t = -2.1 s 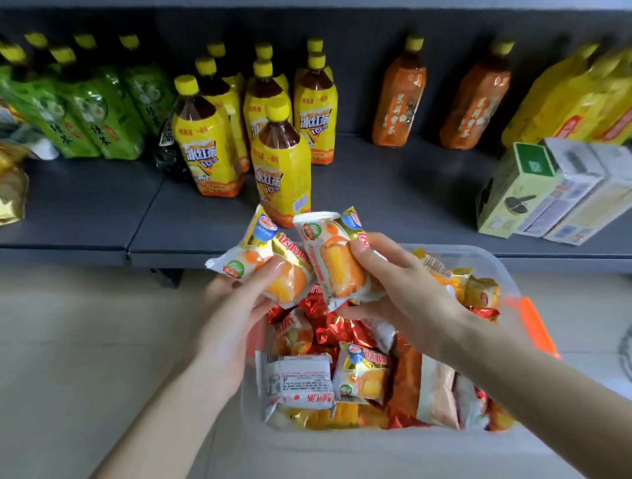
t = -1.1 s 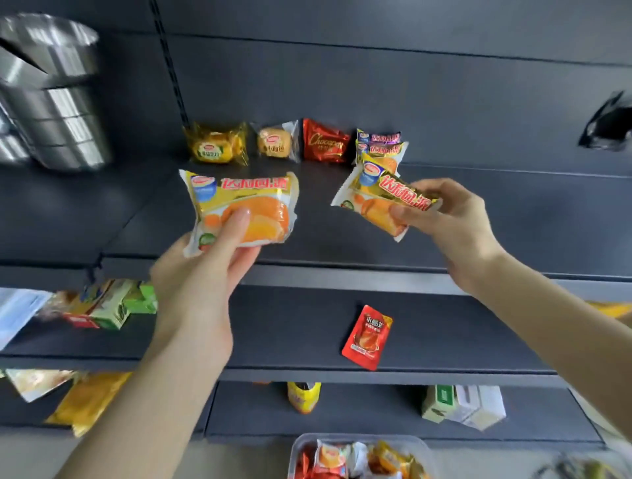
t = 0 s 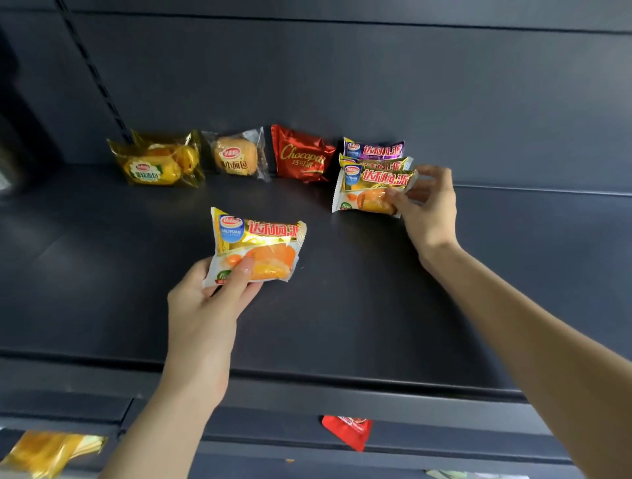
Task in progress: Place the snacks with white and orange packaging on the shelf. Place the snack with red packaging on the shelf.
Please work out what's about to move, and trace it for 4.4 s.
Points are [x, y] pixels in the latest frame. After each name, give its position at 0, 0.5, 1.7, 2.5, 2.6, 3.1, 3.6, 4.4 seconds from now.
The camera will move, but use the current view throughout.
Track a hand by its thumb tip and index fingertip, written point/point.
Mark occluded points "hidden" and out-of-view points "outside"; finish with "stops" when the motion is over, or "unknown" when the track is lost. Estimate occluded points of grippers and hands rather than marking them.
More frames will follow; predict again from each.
gold, white and orange pie packet: [256, 248] [282, 237] [372, 211] stops
gold, white and orange pie packet: [372, 191] [372, 191] [379, 179] stops
left hand: [251, 256]/[255, 249] [274, 239]/[279, 235] [352, 212]/[342, 201] [348, 351]/[318, 292] [344, 477]/[305, 376] outside outside outside
right hand: [387, 188]/[414, 171] [405, 184]/[422, 177] [395, 211]/[413, 195] [388, 398]/[411, 311] outside/[406, 396] outside outside outside

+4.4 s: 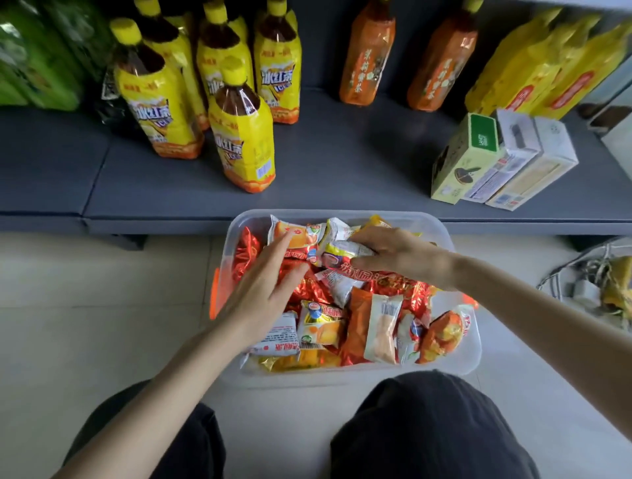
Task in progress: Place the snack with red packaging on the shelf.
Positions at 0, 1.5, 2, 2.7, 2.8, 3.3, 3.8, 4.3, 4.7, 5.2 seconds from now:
red, white and orange pie packet: [348, 257] [185, 266] hidden hidden hidden hidden hidden hidden hidden hidden
gold, white and orange pie packet: [278, 336] [261, 262] hidden hidden hidden hidden hidden hidden hidden hidden
left hand: [307, 262]/[296, 221] [158, 239]/[172, 243] unknown
right hand: [350, 263]/[343, 249] [269, 243]/[257, 258] unknown

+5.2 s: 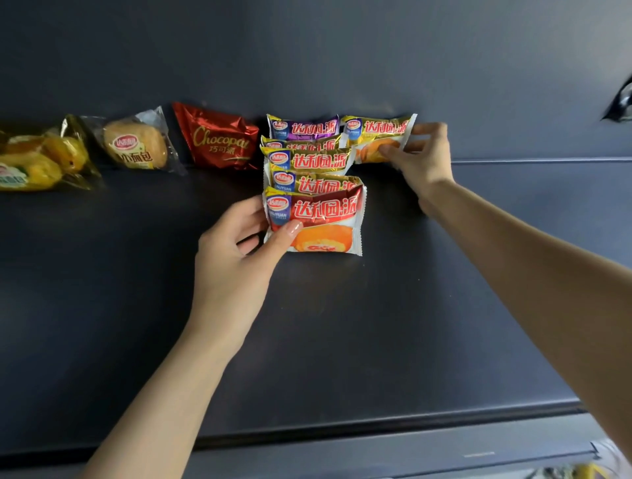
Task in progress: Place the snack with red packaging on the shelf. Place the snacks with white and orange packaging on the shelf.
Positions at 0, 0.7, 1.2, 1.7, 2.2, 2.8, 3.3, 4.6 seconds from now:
left hand: [297, 222]/[286, 193] [290, 247]/[224, 199] outside outside outside outside outside outside
right hand: [378, 146]/[411, 133] [381, 252]/[404, 202] outside/[453, 470] outside outside outside outside outside

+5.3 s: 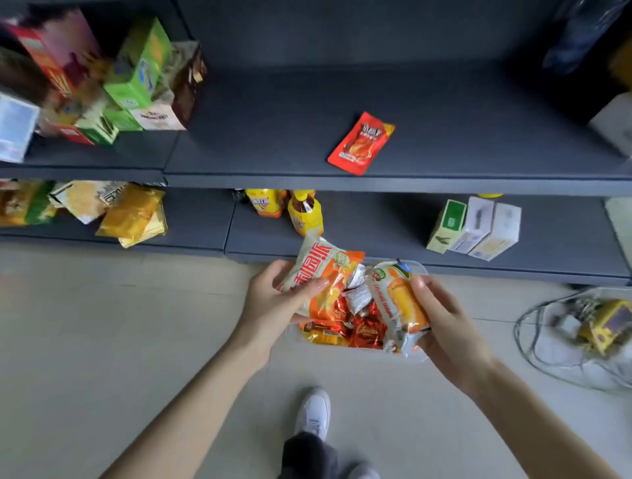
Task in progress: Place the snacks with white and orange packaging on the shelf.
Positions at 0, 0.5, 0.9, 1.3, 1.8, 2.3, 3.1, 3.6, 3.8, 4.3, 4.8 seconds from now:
cream and orange pie packet: [321, 276] hidden outside outside outside outside outside outside outside outside outside
gold, white and orange pie packet: [398, 305] outside outside outside outside outside outside outside outside outside outside
left hand: [326, 282]/[312, 272] [234, 68]/[205, 29] outside outside outside outside outside outside outside outside outside

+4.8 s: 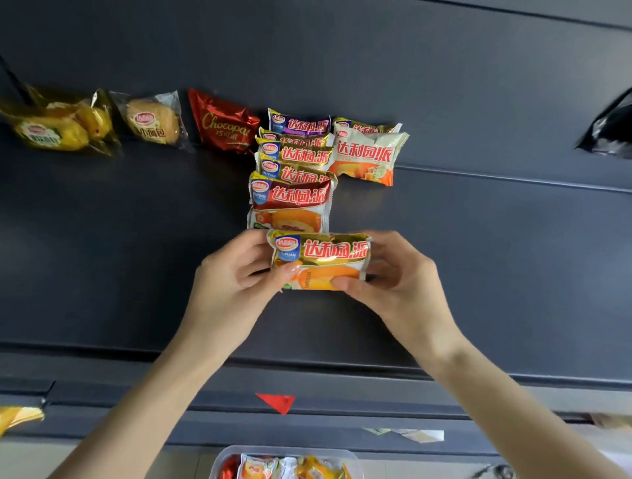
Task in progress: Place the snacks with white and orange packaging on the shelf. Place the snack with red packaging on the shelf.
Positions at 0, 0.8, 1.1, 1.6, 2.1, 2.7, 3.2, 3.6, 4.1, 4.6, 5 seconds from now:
gold, white and orange pie packet: [319, 261] [365, 169] stops
left hand: [299, 267]/[297, 235] [295, 258]/[296, 250] [294, 261]/[294, 255] [285, 271]/[279, 240] outside/[205, 444] outside outside outside outside outside outside
right hand: [331, 282]/[346, 236] [371, 178]/[394, 165] [370, 176]/[394, 164] [370, 266]/[391, 232] outside/[308, 474] outside outside outside outside outside outside

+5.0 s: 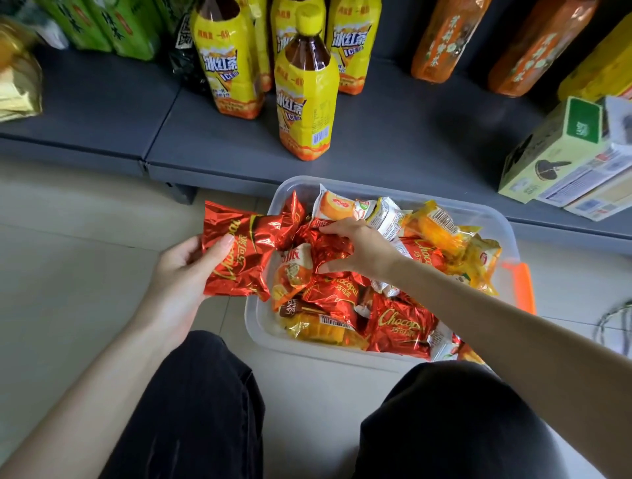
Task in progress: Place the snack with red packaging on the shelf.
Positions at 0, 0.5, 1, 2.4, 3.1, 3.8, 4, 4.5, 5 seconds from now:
red Chocopai packet: [246, 250] [265, 232] [238, 136] hidden hidden hidden hidden hidden hidden
red Chocopai packet: [327, 247] [345, 255] [413, 170] hidden hidden hidden hidden hidden hidden
left hand: [231, 240]/[238, 236] [255, 213]/[261, 218] [243, 69]/[255, 115] unknown
right hand: [317, 270]/[318, 227] [353, 217]/[338, 242] [453, 85]/[396, 150] unknown

